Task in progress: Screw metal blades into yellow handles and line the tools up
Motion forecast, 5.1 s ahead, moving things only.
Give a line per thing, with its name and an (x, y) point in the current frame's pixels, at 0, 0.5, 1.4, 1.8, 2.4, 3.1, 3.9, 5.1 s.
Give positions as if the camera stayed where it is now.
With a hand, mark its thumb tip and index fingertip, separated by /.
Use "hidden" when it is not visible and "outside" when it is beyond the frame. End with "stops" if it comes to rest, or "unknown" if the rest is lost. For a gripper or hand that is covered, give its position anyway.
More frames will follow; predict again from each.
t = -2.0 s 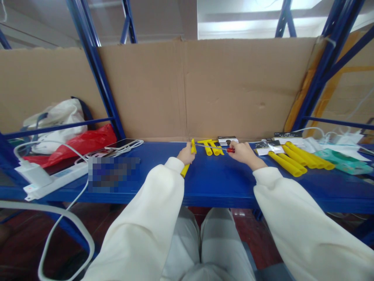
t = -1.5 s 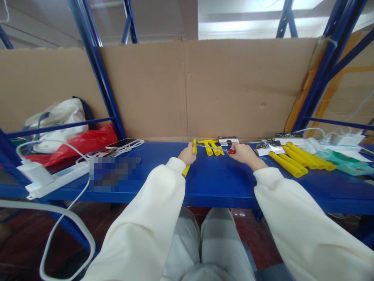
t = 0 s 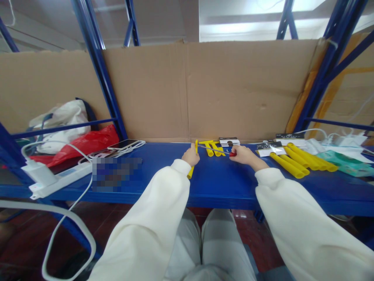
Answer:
red-handled screwdriver: (226, 152) (226, 152) (226, 152) (226, 152) (226, 152) (226, 154) (224, 156) (226, 160)

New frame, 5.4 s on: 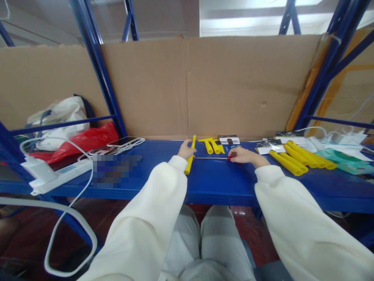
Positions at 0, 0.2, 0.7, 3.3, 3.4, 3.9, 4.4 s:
yellow scraper handle: (191, 155) (192, 154) (220, 151) (189, 139) (188, 143) (203, 147) (210, 150)
left hand: (196, 150)/(194, 142) (198, 149)/(196, 140) (227, 146)/(223, 137) (195, 132)/(192, 120) (195, 136)/(192, 123) (204, 151)/(214, 144) (207, 154)/(219, 151)
right hand: (231, 159)/(228, 159) (229, 158)/(227, 158) (230, 144)/(228, 142) (236, 150)/(236, 151) (236, 145)/(237, 145) (237, 138)/(239, 129) (219, 149)/(219, 150)

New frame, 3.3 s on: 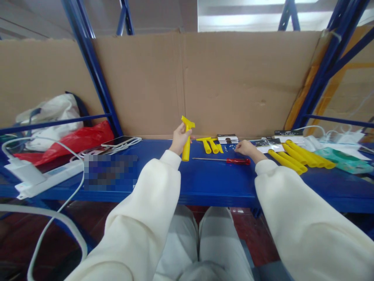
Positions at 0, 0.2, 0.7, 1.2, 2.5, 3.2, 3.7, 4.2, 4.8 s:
yellow scraper handle: (187, 139) (186, 143) (201, 147) (208, 150) stops
metal blade: hidden hidden hidden (222, 147) (242, 149) stops
left hand: (193, 131)/(190, 119) (193, 136)/(189, 122) (203, 150)/(213, 144) (205, 154)/(217, 150) stops
right hand: (235, 150)/(235, 150) (234, 145)/(235, 145) (236, 137)/(237, 128) (218, 149)/(218, 150) (242, 146)/(245, 148) (240, 151)/(244, 150) (240, 152)/(243, 152) (238, 151)/(245, 150) (238, 150)/(244, 148)

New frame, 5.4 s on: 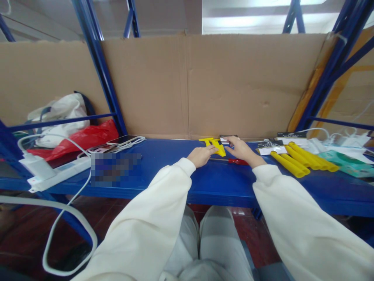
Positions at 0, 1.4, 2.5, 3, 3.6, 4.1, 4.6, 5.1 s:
yellow scraper handle: (212, 151) (211, 151) (211, 150) (208, 144) stops
small yellow clamp plate: (221, 151) (222, 151) (226, 140) (231, 136) (224, 147) stops
left hand: (208, 155)/(218, 151) (210, 155)/(219, 151) (207, 153)/(217, 147) (200, 146)/(207, 139) (201, 147)/(207, 139) (202, 148)/(209, 140) (202, 148)/(209, 141) (204, 152)/(210, 140)
right hand: (226, 146)/(221, 139) (226, 150)/(214, 147) (225, 141)/(222, 141) (226, 137)/(229, 136) (222, 146)/(222, 145) (222, 148)/(221, 147) (220, 149)/(220, 149) (219, 145)/(220, 145)

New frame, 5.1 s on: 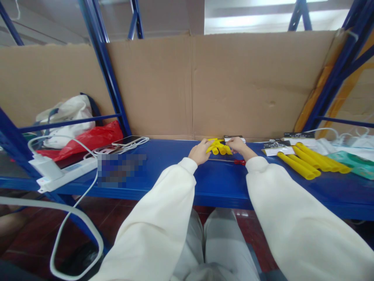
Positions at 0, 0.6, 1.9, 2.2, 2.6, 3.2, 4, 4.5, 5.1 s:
yellow scraper handle: (294, 165) (294, 165) (294, 165) (294, 165) (294, 165) (291, 163) (254, 145) (227, 153) (227, 154)
black and white packaging card: (272, 148) (272, 148) (272, 148) (272, 148) (272, 148) (271, 149) (243, 131) (215, 136) (214, 139)
left hand: (209, 152)/(215, 140) (209, 155)/(213, 139) (205, 152)/(207, 148) (205, 151)/(208, 147) (203, 148)/(209, 147) (203, 148)/(209, 147) (205, 147)/(210, 146) (206, 145)/(209, 140) (209, 141)/(206, 138)
right hand: (224, 145)/(224, 145) (220, 145)/(219, 139) (230, 138)/(230, 136) (230, 138)/(230, 136) (238, 154)/(238, 154) (277, 156)/(277, 154) (245, 138)/(245, 132) (219, 148)/(215, 140) (218, 149)/(216, 138)

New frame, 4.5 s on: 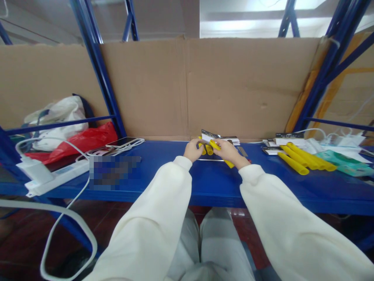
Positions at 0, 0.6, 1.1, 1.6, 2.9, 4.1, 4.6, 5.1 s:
yellow scraper handle: (221, 153) (221, 154) (220, 153) (216, 154) (209, 153) (182, 140) (188, 151) (190, 153)
black and white packaging card: (210, 137) (209, 139) (211, 138) (208, 138) (202, 139) (206, 148) (209, 145) (219, 148)
left hand: (201, 145)/(204, 141) (204, 142)/(201, 139) (213, 144)/(213, 142) (207, 142)/(208, 142) (191, 130)/(202, 135) (187, 139)/(180, 135) (189, 140)/(188, 138) (192, 143)/(191, 139)
right hand: (214, 149)/(211, 140) (213, 149)/(211, 139) (213, 147)/(211, 136) (211, 143)/(211, 133) (209, 139)/(214, 144) (210, 137)/(216, 145) (216, 138)/(219, 137) unknown

